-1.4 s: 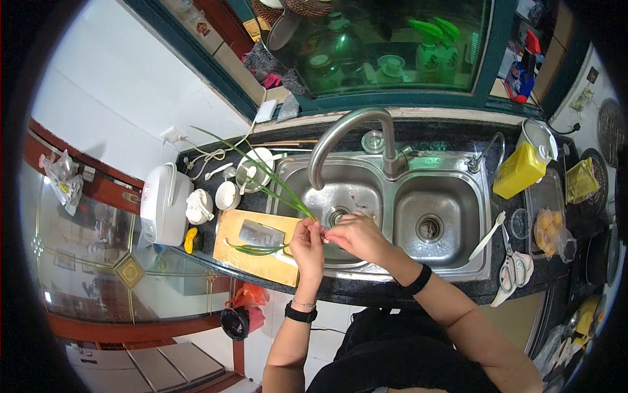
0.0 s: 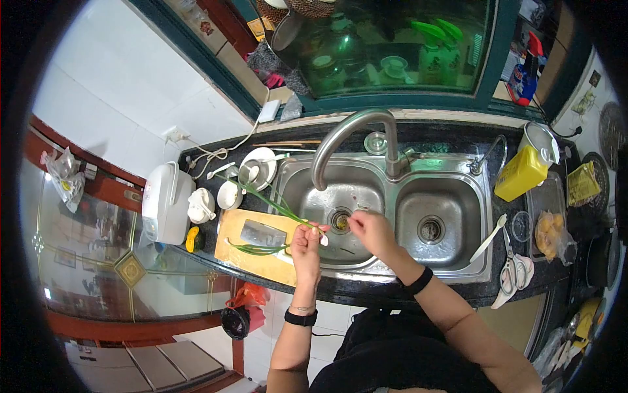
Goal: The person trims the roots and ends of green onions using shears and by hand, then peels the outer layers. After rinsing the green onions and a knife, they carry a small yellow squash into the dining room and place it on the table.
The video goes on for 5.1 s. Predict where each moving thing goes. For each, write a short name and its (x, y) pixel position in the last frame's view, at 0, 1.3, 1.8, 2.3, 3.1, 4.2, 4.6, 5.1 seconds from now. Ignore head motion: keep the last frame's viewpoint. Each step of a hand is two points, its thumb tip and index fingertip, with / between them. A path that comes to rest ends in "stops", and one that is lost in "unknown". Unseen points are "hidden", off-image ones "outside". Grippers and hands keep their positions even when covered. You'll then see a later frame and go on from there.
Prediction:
long green onion: (286, 211) (286, 224) (298, 223) (309, 202) (311, 228) (288, 244) (290, 239) (302, 243)
left hand: (315, 228)/(317, 227) (330, 235)/(328, 236) (328, 233)/(325, 231) (324, 235)/(321, 236) (310, 241)/(305, 230) (290, 247)/(285, 237) (289, 248)/(281, 237) (284, 244)/(278, 234)
right hand: (352, 220)/(352, 215) (335, 235)/(336, 235) (336, 230)/(336, 227) (334, 229)/(333, 227) (319, 237)/(318, 235) (300, 253)/(301, 247) (299, 255)/(300, 249) (315, 243)/(314, 237)

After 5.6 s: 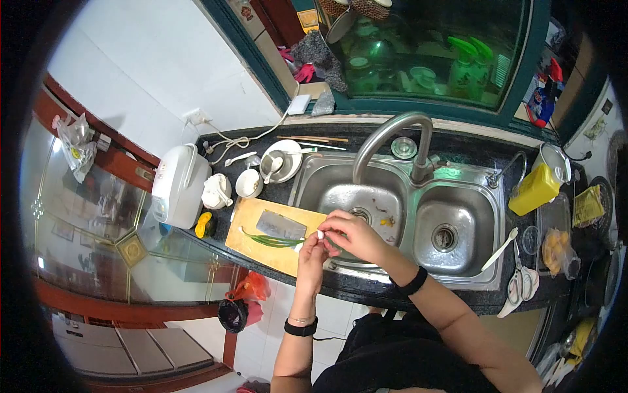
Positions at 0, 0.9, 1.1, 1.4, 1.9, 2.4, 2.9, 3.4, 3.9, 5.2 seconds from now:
long green onion: (321, 236) (304, 220) (312, 215) (356, 212) (354, 216) (349, 204) (332, 204) (315, 208) (331, 212) (320, 212)
left hand: (322, 239)/(326, 231) (334, 245)/(330, 240) (336, 245)/(333, 240) (336, 246)/(337, 238) (321, 242)/(329, 239) (319, 241)/(329, 239) (312, 248)/(321, 244) (302, 256)/(310, 251) (325, 254)/(329, 251) (333, 252)/(331, 252)
right hand: (330, 236)/(323, 228) (337, 237)/(336, 234) (338, 236)/(339, 234) (338, 240)/(339, 238) (342, 236)/(344, 233) (330, 242)/(331, 237) (351, 218)/(353, 218) (362, 233)/(363, 223) (322, 236)/(319, 237) (333, 252)/(335, 248)

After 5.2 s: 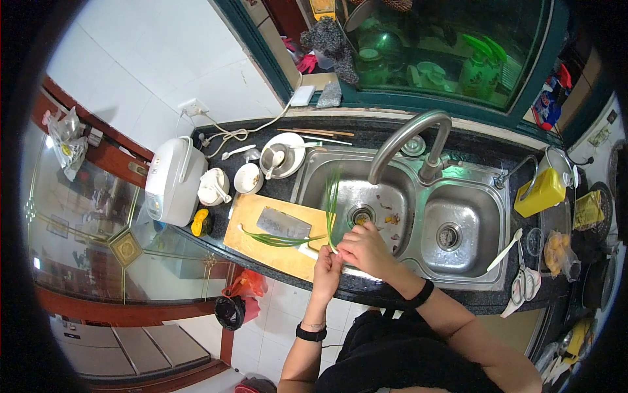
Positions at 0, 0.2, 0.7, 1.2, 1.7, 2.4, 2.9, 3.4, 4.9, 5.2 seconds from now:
long green onion: (332, 213) (339, 214) (350, 214) (360, 226) (298, 220) (255, 228) (254, 237) stops
left hand: (342, 253)/(340, 254) (342, 253)/(341, 252) (339, 256)/(344, 250) (332, 250)/(341, 254) (329, 252)/(333, 258) (284, 254)/(289, 258) (275, 252)/(275, 260) (316, 239)/(315, 225) (273, 254)/(270, 256) (277, 249)/(264, 247)
right hand: (344, 255)/(345, 250) (347, 255)/(348, 251) (351, 251)/(348, 254) (355, 265)/(352, 267) (353, 270)/(351, 273) (372, 230)/(371, 235) (462, 170)/(470, 163) (460, 155)/(456, 153) (463, 159)/(463, 156) (449, 177)/(462, 166)

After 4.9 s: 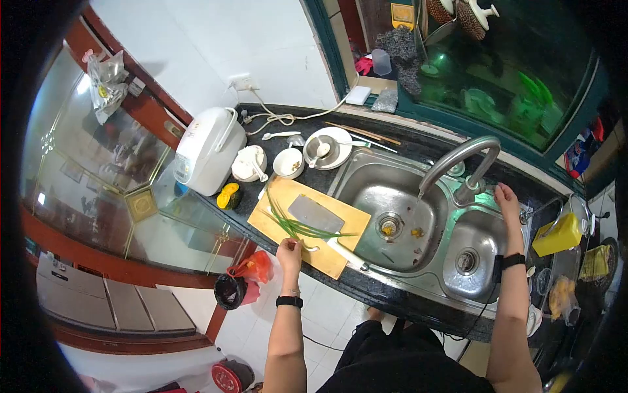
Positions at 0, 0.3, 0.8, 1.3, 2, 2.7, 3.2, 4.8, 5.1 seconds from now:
white-handled cleaver: (316, 214) (316, 214) (316, 214) (326, 209) (398, 216) (404, 213) (403, 232) (389, 230) (334, 230)
left hand: (299, 243)/(295, 244) (304, 238)/(291, 233) (309, 235)/(302, 223) (299, 236)/(293, 228) (402, 238)/(405, 237) (394, 225)/(401, 233) (394, 247)/(398, 255) (376, 259)/(377, 254) (342, 252)/(343, 249)
right hand: (496, 189)/(497, 186) (483, 203)/(496, 195) (399, 256)/(403, 244) (357, 255)/(353, 236) (412, 267)/(414, 251) (493, 191)/(493, 190) (518, 274)/(519, 273) (493, 238)/(485, 227) (500, 308)/(497, 295)

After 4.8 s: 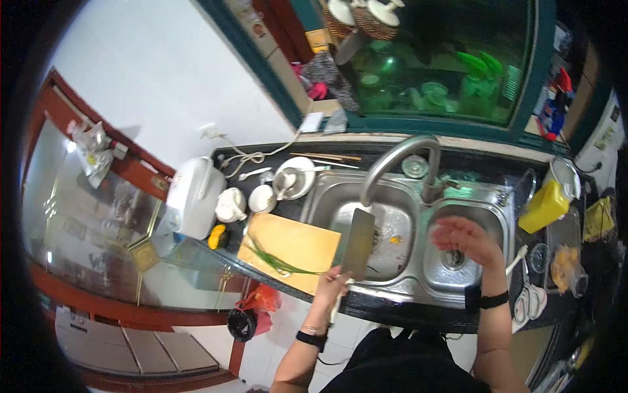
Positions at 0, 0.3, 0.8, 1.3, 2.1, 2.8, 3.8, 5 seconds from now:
white-handled cleaver: (358, 244) (309, 253) (291, 238) stops
left hand: (347, 274)/(347, 269) (316, 272)/(316, 269) (306, 258)/(303, 253) (324, 257)/(306, 247) (441, 273)/(438, 263) (463, 296)/(463, 286) (308, 386)/(306, 378) unknown
right hand: (449, 235)/(440, 225) (424, 315)/(417, 303) outside unknown

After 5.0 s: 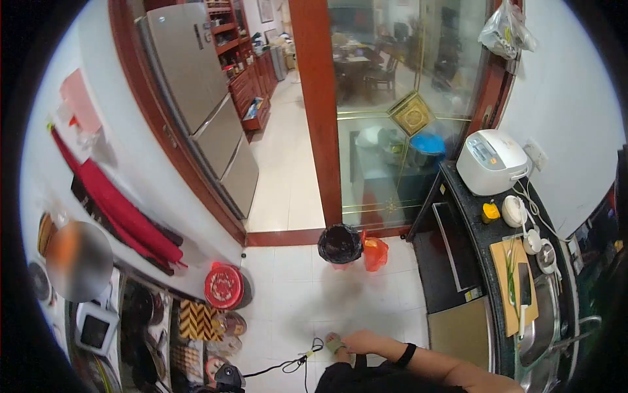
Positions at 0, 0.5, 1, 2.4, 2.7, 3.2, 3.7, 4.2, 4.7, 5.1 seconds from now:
small yellow squash piece: (491, 212) (491, 212) (491, 211) (279, 153) (274, 127) (291, 96) (310, 78) (322, 65) (332, 59) (332, 59)

